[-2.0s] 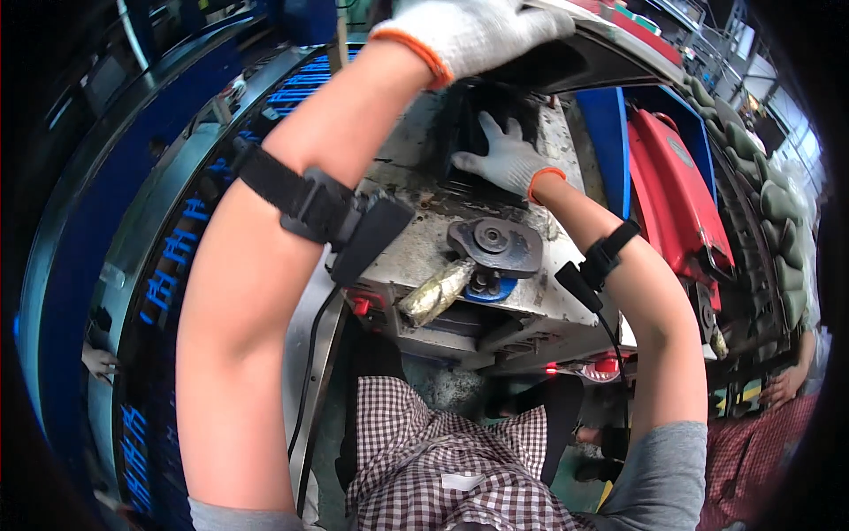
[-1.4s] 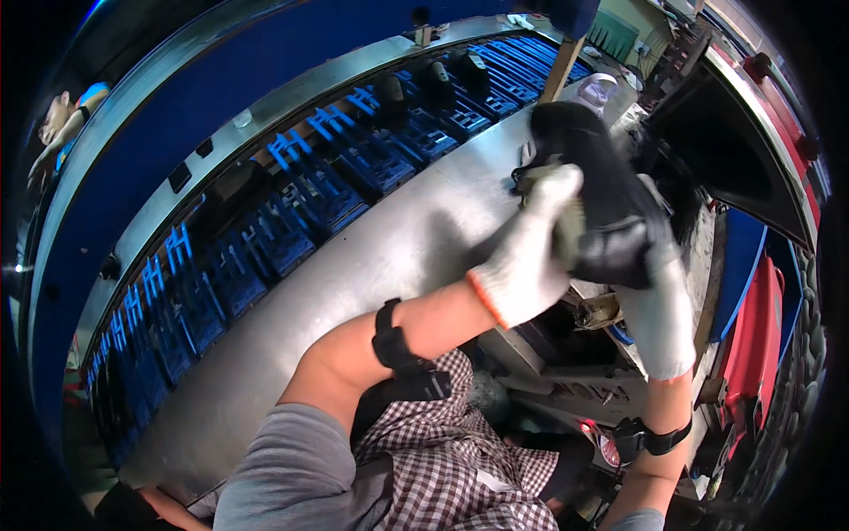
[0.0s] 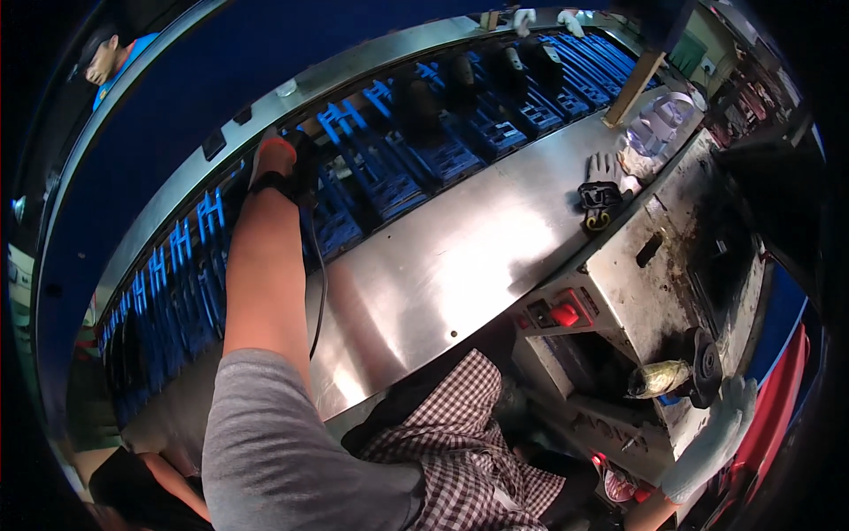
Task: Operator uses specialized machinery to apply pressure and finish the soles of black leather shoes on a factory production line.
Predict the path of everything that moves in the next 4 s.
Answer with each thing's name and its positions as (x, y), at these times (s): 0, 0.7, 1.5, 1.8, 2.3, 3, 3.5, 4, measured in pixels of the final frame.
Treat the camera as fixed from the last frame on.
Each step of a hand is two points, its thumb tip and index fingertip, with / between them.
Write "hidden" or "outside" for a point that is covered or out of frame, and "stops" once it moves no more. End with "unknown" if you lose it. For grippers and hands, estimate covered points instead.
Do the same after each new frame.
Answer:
red press lid with black handle: (789, 186) (789, 186) (789, 186) (793, 205) (732, 231) (721, 241) (729, 230) (737, 237)
metal cam latch with taped handle: (700, 368) (700, 368) (700, 368) (700, 368) (700, 368) (697, 351) (695, 341) (692, 354)
black leather shoe: (295, 162) (400, 175) (772, 280) (775, 291) hidden hidden hidden hidden
left hand: (279, 145)/(283, 149) (365, 165)/(401, 154) unknown
right hand: (725, 409)/(734, 384) (729, 399)/(736, 354) (727, 239)/(746, 242) (723, 242)/(735, 237) (643, 440)/(623, 419) (696, 434)/(688, 403) (695, 408)/(705, 387) (703, 408)/(702, 375)

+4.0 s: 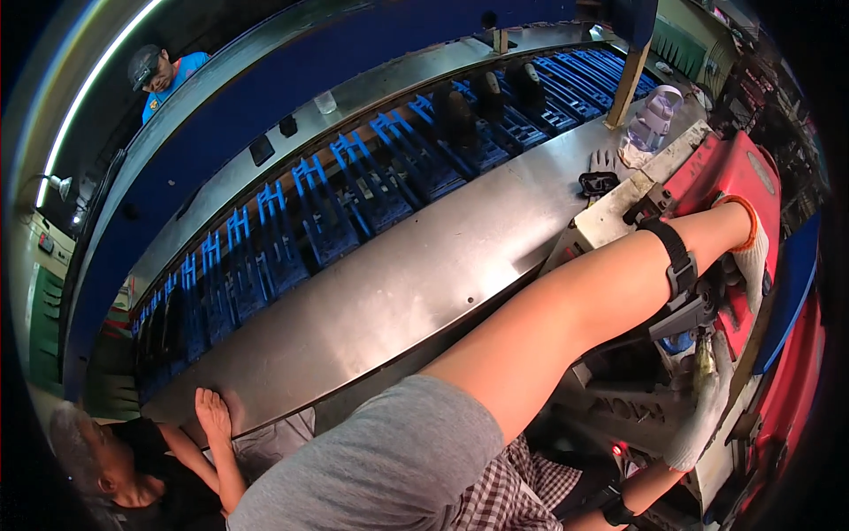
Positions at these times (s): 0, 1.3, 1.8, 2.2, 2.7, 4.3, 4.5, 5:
metal cam latch with taped handle: (698, 319) (693, 293) (700, 300) (702, 301) (706, 306) hidden hidden (721, 314)
black leather shoe: hidden hidden hidden hidden hidden (784, 402) (788, 406) (782, 351)
left hand: (745, 316)/(729, 285) (274, 219)/(254, 235) (403, 177)/(385, 170) (463, 174)/(470, 176) (439, 191)/(447, 188) unknown
right hand: (715, 367)/(713, 341) (698, 372)/(704, 341) (695, 371)/(701, 344) (694, 368)/(701, 342) (692, 374)/(701, 344) (760, 425)/(787, 406) unknown

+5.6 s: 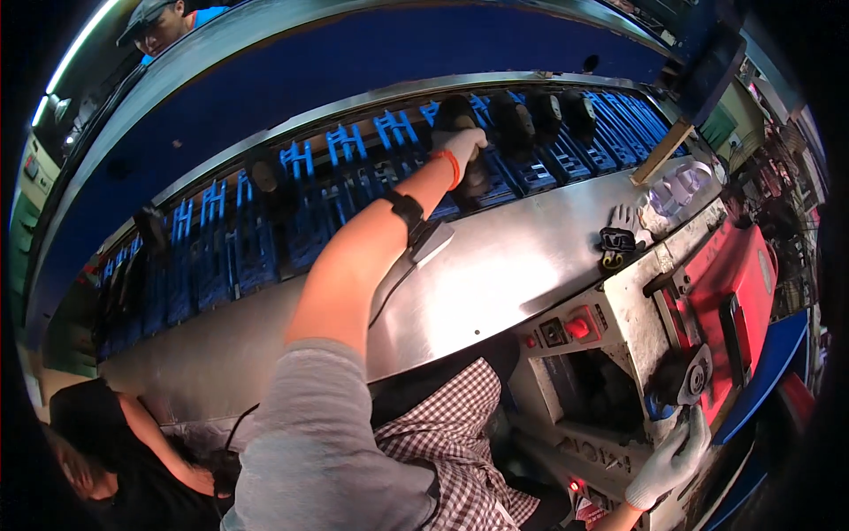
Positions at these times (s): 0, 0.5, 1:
left hand: (484, 137)/(475, 140) (489, 201)/(467, 165) (448, 267)/(445, 229)

